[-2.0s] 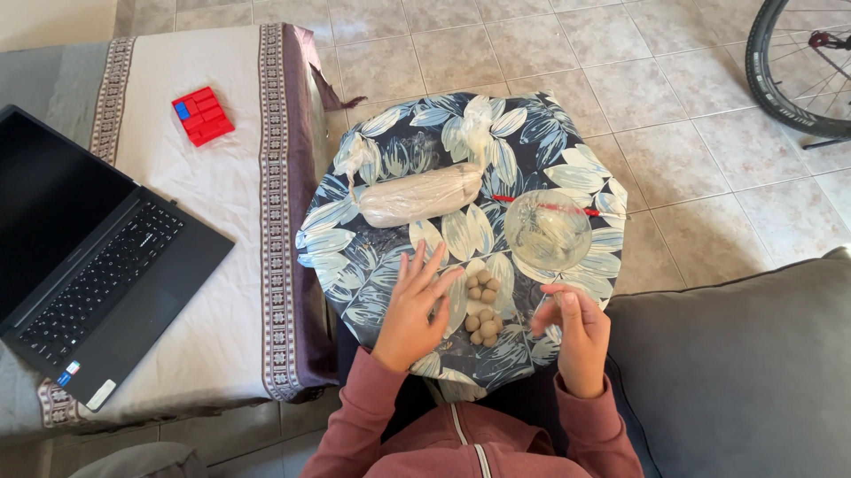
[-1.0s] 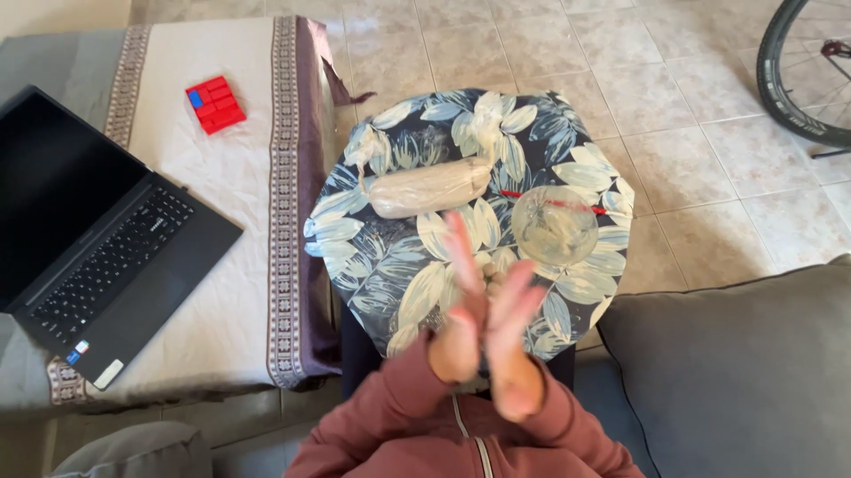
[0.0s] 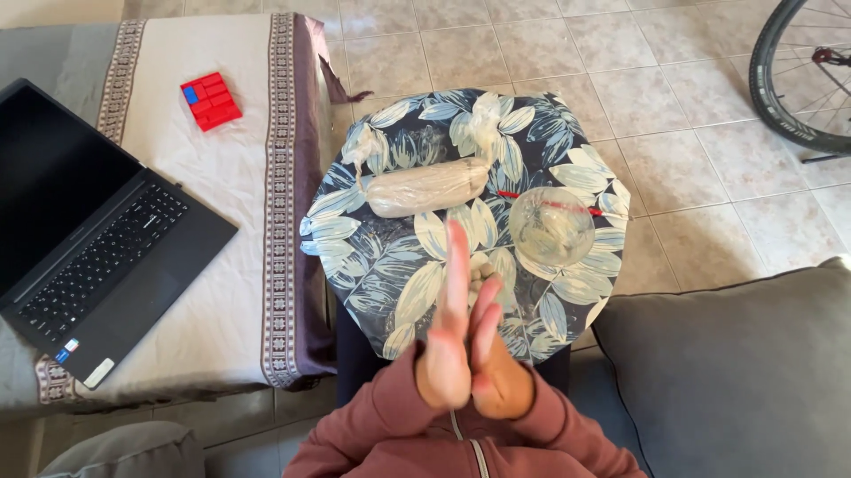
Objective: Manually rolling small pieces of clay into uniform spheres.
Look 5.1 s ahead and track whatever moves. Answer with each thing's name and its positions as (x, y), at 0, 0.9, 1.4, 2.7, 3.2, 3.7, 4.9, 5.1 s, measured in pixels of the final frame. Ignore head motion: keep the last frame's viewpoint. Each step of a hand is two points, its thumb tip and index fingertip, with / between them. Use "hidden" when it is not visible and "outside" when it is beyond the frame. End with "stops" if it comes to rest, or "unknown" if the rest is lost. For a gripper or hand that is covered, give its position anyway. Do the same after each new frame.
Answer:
left hand: (446, 323)/(457, 243) (468, 350)/(474, 254) (458, 365)/(466, 253) (469, 371)/(472, 262) (512, 380)/(581, 269) (502, 340)/(502, 266) (507, 346)/(495, 270) (444, 331)/(474, 244)
right hand: (485, 382)/(493, 304) (541, 420)/(559, 330) (523, 396)/(545, 307) (546, 379)/(569, 288) (590, 343)/(560, 284) (604, 362)/(608, 257) (570, 376)/(568, 299) (510, 373)/(497, 302)

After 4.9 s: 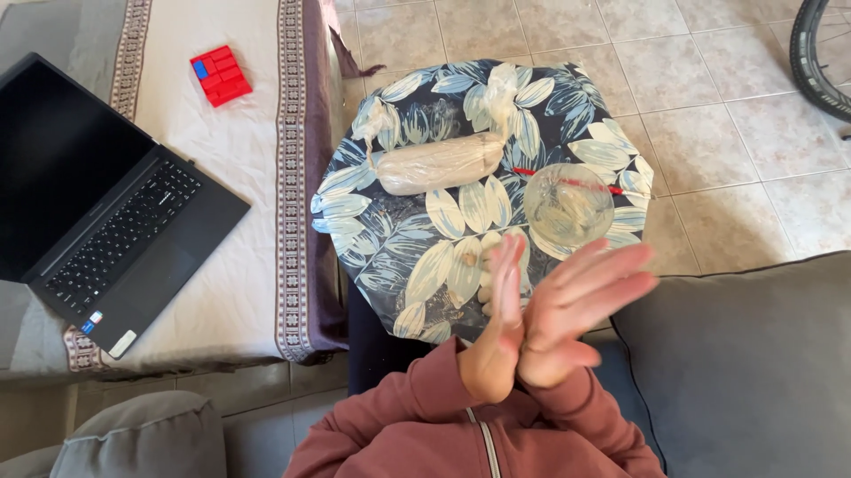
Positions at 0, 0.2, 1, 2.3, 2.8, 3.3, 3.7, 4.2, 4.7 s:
left hand: (522, 338)/(511, 259) (457, 322)/(490, 231) (474, 284)/(466, 210) (422, 290)/(472, 215) (490, 314)/(517, 241) (376, 288)/(416, 234) (392, 279)/(437, 237) (458, 316)/(457, 244) (488, 390)/(489, 298)
right hand: (586, 371)/(587, 290) (523, 365)/(512, 291) (534, 364)/(523, 285) (512, 391)/(496, 297) (563, 372)/(476, 334) (440, 370)/(429, 296) (449, 352)/(437, 289) (498, 350)/(500, 269) (534, 340)/(564, 274)

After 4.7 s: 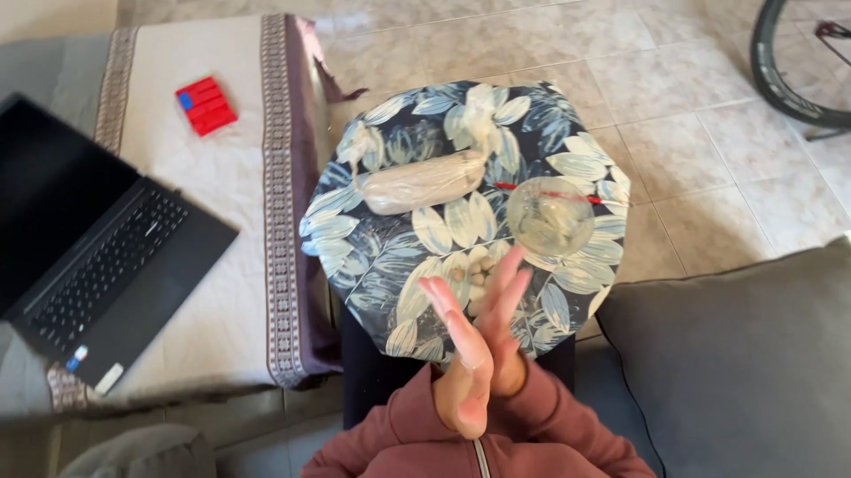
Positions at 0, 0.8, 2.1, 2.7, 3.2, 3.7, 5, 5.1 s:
smooth grey clay ball: hidden hidden hidden (440, 326) (442, 325) (444, 324) (453, 314) (451, 314)
left hand: (482, 389)/(477, 301) (485, 369)/(485, 266) (387, 334)/(377, 236) (372, 316)/(369, 221) (495, 319)/(485, 241) (454, 309)/(442, 234) (428, 272)/(459, 242) (422, 269)/(457, 235)
right hand: (524, 339)/(547, 274) (477, 357)/(505, 280) (485, 344)/(490, 252) (534, 277)/(491, 271) (553, 287)/(495, 258) (525, 283)/(499, 255) (490, 298)/(483, 263) (461, 328)/(458, 290)

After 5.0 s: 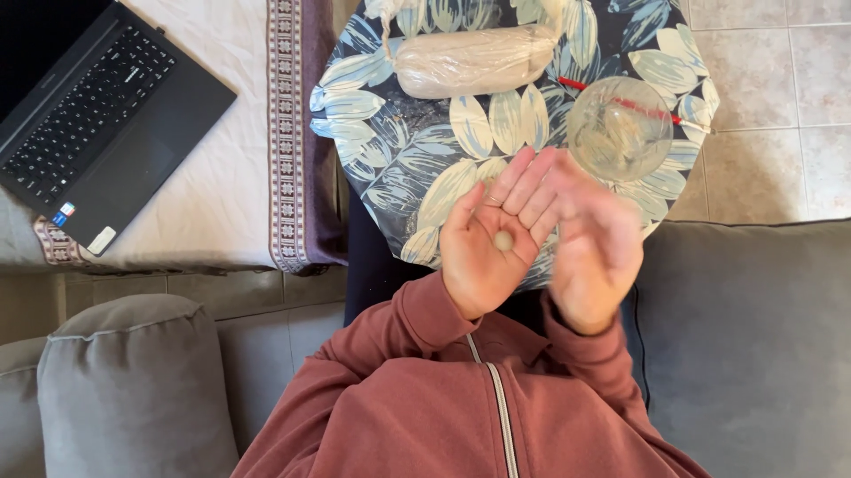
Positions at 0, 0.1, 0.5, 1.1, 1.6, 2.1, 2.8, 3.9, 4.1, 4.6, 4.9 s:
smooth grey clay ball: (503, 240) (501, 240) (537, 254) (568, 230) hidden hidden hidden (583, 218) (576, 215) (580, 209) (580, 209)
left hand: (481, 184)/(530, 152) (477, 180)/(529, 142) (478, 194)/(524, 141) (545, 242)/(549, 181) (499, 196)/(504, 170) (495, 195)/(498, 176) (499, 194)/(505, 172) (496, 205)/(495, 181) (498, 203)/(496, 189) (486, 193)/(486, 170) (483, 194)/(485, 186)
right hand: (568, 243)/(570, 196) (516, 265)/(524, 221) (534, 276)/(525, 238) (569, 239)/(553, 218) (531, 199)/(528, 179) (521, 184)/(527, 174) (530, 193)/(534, 173) (574, 221)/(589, 200) (569, 217)/(586, 195) (577, 230)/(570, 220) (568, 232)/(555, 220)

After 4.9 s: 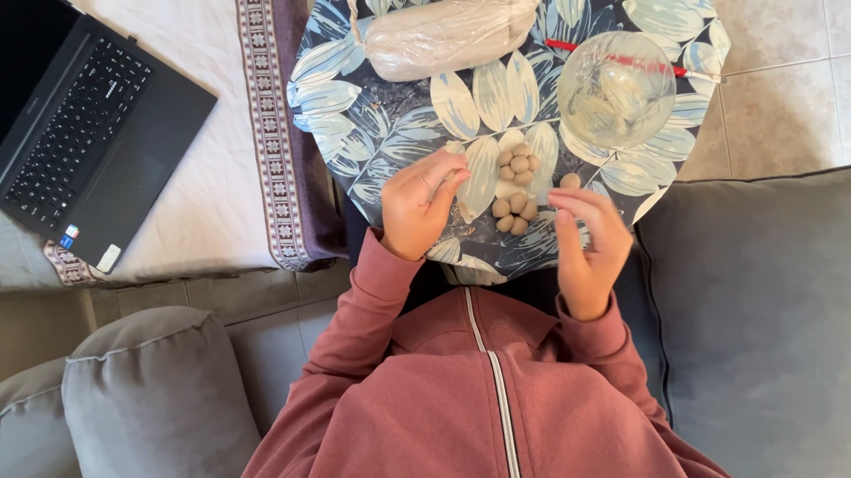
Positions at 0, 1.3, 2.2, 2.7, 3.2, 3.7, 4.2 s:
left hand: (468, 173)/(469, 164) (501, 245)/(520, 212) (524, 233)/(518, 179) (507, 169)/(484, 116) (504, 213)/(507, 133) (546, 243)/(558, 169) (439, 270)/(483, 143)
right hand: (560, 208)/(546, 196) (503, 231)/(511, 234) (519, 205)/(505, 171) (605, 245)/(607, 126) (623, 269)/(697, 162) (587, 289)/(652, 217) (613, 276)/(667, 186)

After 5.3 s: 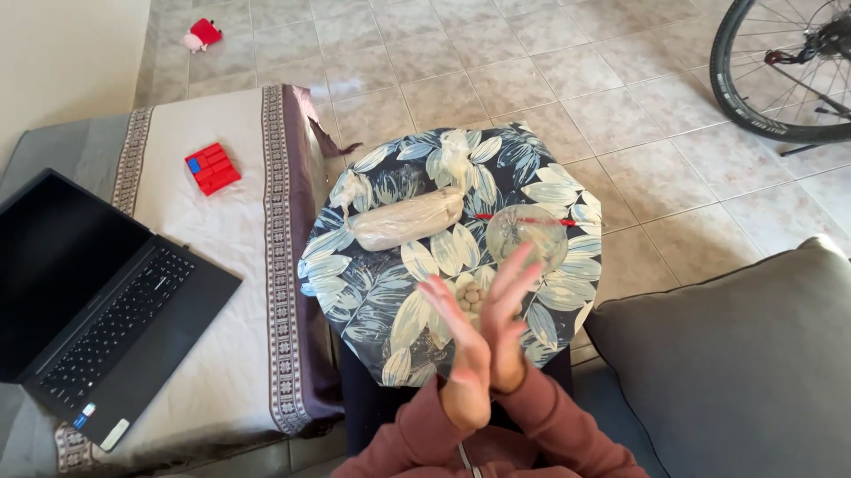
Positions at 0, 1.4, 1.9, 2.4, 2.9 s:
small grey clay piece: hidden (454, 331) (466, 327) (479, 324) (486, 335)
left hand: (475, 359)/(469, 288) (424, 284)/(452, 253) (429, 287)/(468, 270) (480, 329)/(482, 307) (484, 340)/(486, 328)
right hand: (532, 320)/(527, 250) (454, 344)/(447, 318) (454, 349)/(449, 334) (474, 326)/(487, 294) (467, 339)/(472, 321)

